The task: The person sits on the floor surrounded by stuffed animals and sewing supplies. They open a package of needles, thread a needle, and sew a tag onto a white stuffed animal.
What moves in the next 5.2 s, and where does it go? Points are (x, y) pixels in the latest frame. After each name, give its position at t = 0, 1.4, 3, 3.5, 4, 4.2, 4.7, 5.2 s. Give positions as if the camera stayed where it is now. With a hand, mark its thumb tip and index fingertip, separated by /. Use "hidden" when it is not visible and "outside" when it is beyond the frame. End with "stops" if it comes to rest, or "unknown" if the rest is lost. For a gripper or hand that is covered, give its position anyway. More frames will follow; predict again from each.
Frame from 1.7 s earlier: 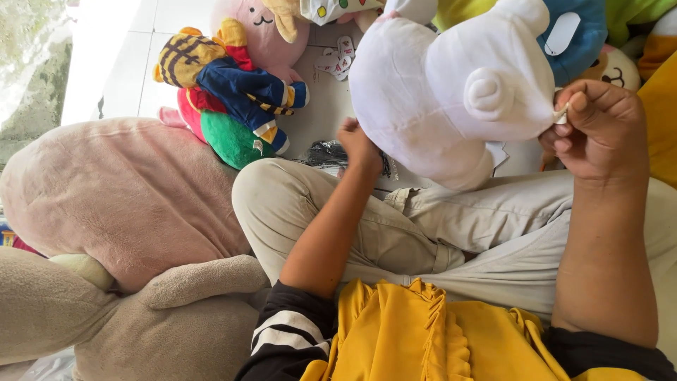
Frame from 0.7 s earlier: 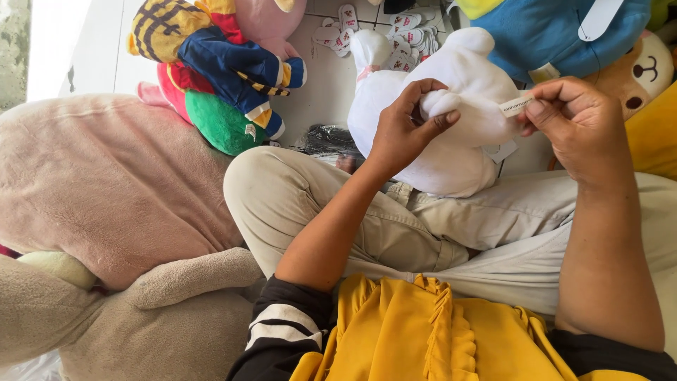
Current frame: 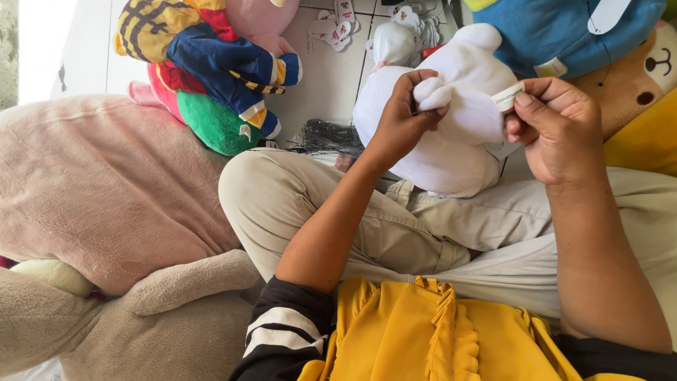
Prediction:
white plush animal: (439, 111) (435, 97) (439, 96) (440, 108) (437, 114) (433, 116) stops
white oval paper hang tag: (608, 13) (608, 13) (608, 13) (598, 20) (591, 64) (541, 69) (473, 83) (471, 84)
left hand: (444, 108)/(436, 79) (468, 111)/(476, 112) (477, 110)/(480, 113) (471, 107)/(455, 71) (459, 112)/(444, 86) (449, 102)/(436, 81) (445, 94)/(432, 78) (438, 104)/(434, 80)
right hand: (517, 96)/(518, 93) (497, 106)/(495, 111) unknown

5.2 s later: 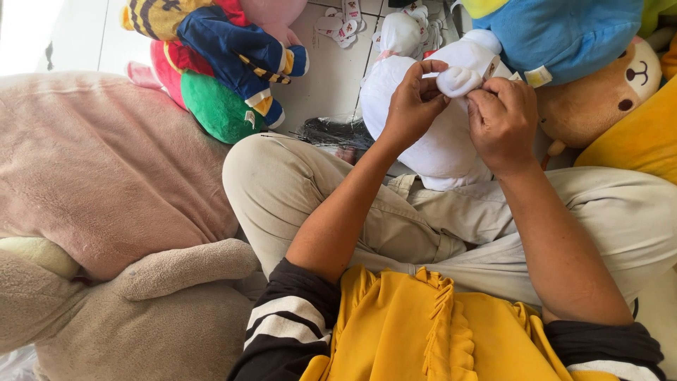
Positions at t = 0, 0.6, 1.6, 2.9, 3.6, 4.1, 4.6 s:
white oval paper hang tag: (493, 69) (486, 64) hidden (470, 83) stops
thin black tag fastener loop: (432, 77) hidden hidden (462, 83) stops
left hand: (449, 96)/(446, 73) (439, 97)/(458, 82) (466, 100)/(478, 70) (468, 95)/(467, 79) (465, 91)/(463, 75) (467, 90)/(458, 71) (470, 90)/(458, 71)
right hand: (471, 88)/(472, 92) (491, 88)/(483, 77) (489, 78)/(490, 69) (482, 97)/(473, 79) (484, 88)/(471, 76) stops

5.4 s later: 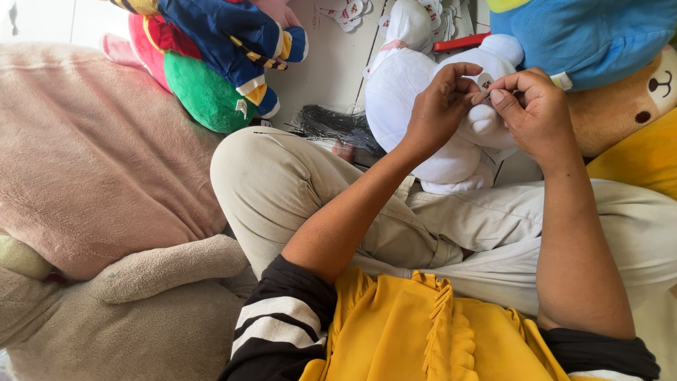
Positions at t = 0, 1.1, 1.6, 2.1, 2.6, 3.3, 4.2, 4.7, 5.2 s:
white oval paper hang tag: (487, 85) (476, 88) (484, 83) (485, 84) (483, 84) (479, 87) (498, 71) (538, 70) (520, 71)
thin black tag fastener loop: (481, 92) (475, 94) (480, 93) (484, 99) (483, 96) (483, 97) (493, 77) (507, 83) (507, 83)
left hand: (480, 96)/(479, 73) (477, 96)/(461, 66) (477, 93)/(472, 72) (475, 105)/(475, 101) (476, 101)/(479, 101) (477, 103)/(477, 104) (456, 100)/(484, 76) (488, 115)/(472, 79) (485, 119)/(480, 58)
right hand: (496, 91)/(491, 88) (486, 92)/(477, 100) (492, 92)/(487, 97) (490, 93)/(487, 94) (490, 91)/(488, 93) (487, 92)/(484, 95) (499, 83)/(509, 78) (531, 75)/(542, 75) (581, 51)/(551, 78)

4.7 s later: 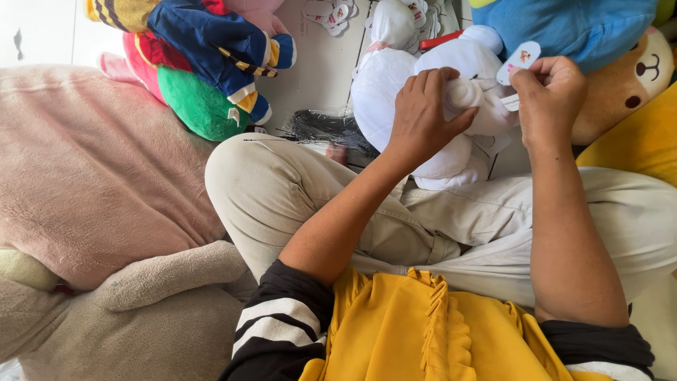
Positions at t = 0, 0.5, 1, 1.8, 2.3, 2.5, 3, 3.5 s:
white plush animal: (432, 106) (432, 103) (432, 104) (433, 106) (432, 106) (433, 106) (433, 105) (468, 97)
white oval paper hang tag: (518, 64) (500, 66) (500, 66) (500, 66) (515, 64) (501, 68) (495, 69) hidden
left hand: (473, 111)/(454, 76) (470, 114)/(460, 55) (468, 109)/(458, 47) (472, 109)/(461, 51) (474, 101)/(451, 52) (471, 103)/(453, 56) (415, 75)/(385, 58) (397, 50)/(364, 14)
right hand: (513, 69)/(524, 68) (558, 42)/(532, 70) (548, 48)/(528, 72) (520, 58)/(519, 64) (504, 63)/(540, 41) (502, 64)/(531, 45) (471, 138)/(503, 72) (554, 70)/(583, 53)

